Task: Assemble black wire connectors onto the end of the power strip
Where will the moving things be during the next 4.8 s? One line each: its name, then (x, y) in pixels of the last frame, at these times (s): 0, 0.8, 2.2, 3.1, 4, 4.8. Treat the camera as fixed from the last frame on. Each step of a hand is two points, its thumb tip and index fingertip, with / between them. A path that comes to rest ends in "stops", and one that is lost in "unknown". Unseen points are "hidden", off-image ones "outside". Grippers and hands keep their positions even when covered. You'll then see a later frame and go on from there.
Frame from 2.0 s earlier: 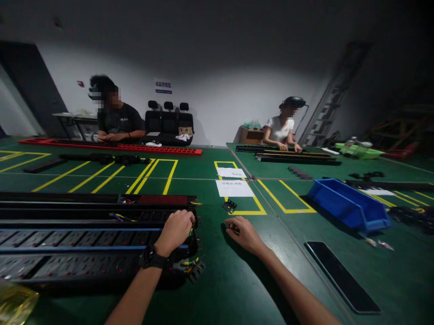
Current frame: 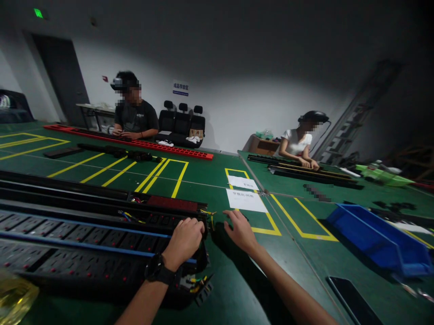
black pronged connector bracket: (242, 218) (242, 218) (242, 219) (242, 219) (241, 218) (223, 213)
right hand: (227, 221)/(222, 213) (239, 226)/(239, 212) (245, 219)/(244, 228) (244, 220)/(243, 229) (243, 222)/(241, 225) (228, 215)/(227, 218)

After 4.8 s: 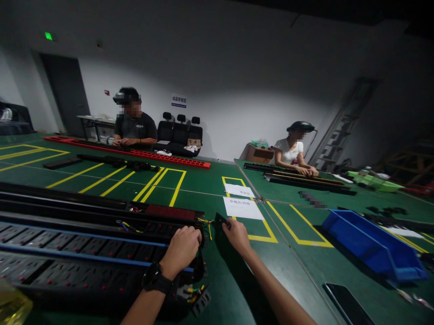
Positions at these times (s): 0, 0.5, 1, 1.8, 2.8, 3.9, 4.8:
black pronged connector bracket: (221, 221) (214, 222) stops
black pronged connector bracket: (201, 303) (201, 303) (201, 303) (201, 303) (201, 303) (201, 303) (209, 287)
right hand: (225, 224)/(225, 227) (218, 224)/(218, 228) (215, 225)/(215, 230) (215, 225)/(215, 230) (211, 224)/(210, 224) (234, 250)/(231, 246) (215, 296)/(211, 296)

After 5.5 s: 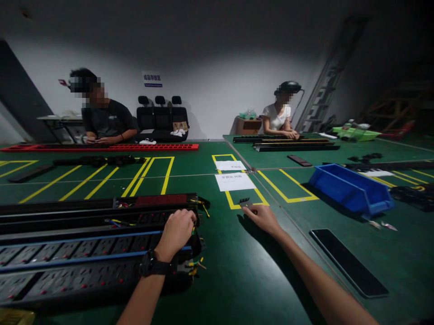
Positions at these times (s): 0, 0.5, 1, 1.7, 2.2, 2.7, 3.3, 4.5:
black pronged connector bracket: (203, 202) (202, 202) (226, 195) stops
black rectangular end cap: hidden hidden hidden hidden (214, 209) (248, 208) (259, 215) (259, 215)
black rectangular end cap: (195, 246) (195, 246) (195, 246) (195, 246) (195, 246) (195, 246) (195, 246) (217, 218)
left hand: (189, 219)/(194, 223) (189, 220)/(194, 223) (189, 220)/(194, 224) (189, 220)/(194, 224) (189, 219)/(194, 223) (189, 219)/(194, 223) (189, 219)/(194, 222) (190, 217)/(195, 212)
right hand: (244, 207)/(250, 219) (206, 205)/(204, 203) (222, 204)/(223, 207) (216, 206)/(220, 210) (219, 213)/(213, 213) (253, 205)/(252, 208) (228, 223)/(222, 214) (229, 223)/(222, 214)

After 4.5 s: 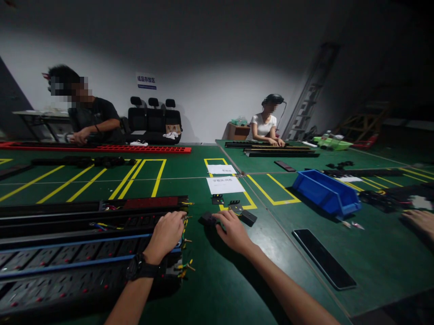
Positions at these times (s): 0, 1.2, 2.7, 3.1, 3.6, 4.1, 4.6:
short yellow-green wire: hidden (184, 239) (184, 238) (220, 245) stops
left hand: (180, 220)/(186, 215) (178, 217)/(179, 219) (179, 232)/(179, 236) (205, 250)/(207, 247) (187, 263)/(188, 267) (179, 262)/(183, 266) (173, 261)/(176, 264)
right hand: (219, 225)/(212, 217) (218, 218)/(219, 224) stops

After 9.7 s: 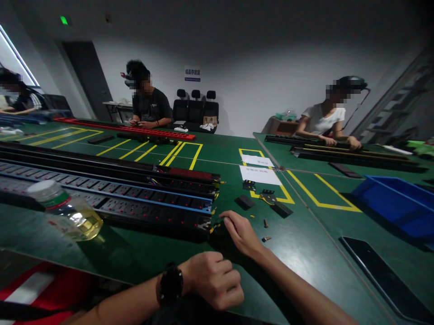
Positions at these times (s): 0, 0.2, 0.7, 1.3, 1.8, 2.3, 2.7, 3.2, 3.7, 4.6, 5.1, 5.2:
left hand: (233, 276)/(224, 285) (236, 276)/(227, 286) (234, 274)/(225, 283) (224, 236)/(218, 244) (225, 202)/(219, 206) (221, 208)/(216, 209) (218, 209)/(214, 209) (215, 237)/(208, 227) (209, 228)/(209, 231) (211, 225)/(209, 230) (211, 228)/(210, 231) (211, 228)/(210, 231)
right hand: (225, 219)/(219, 221) (225, 218)/(219, 220) (224, 219)/(217, 221) (223, 219)/(218, 222) (222, 219)/(219, 225) (221, 218)/(218, 223) (221, 223)/(216, 226) (225, 232)/(220, 229) (224, 229)/(220, 234) (225, 232)/(216, 230) (225, 231)/(223, 235) (224, 231)/(224, 236)

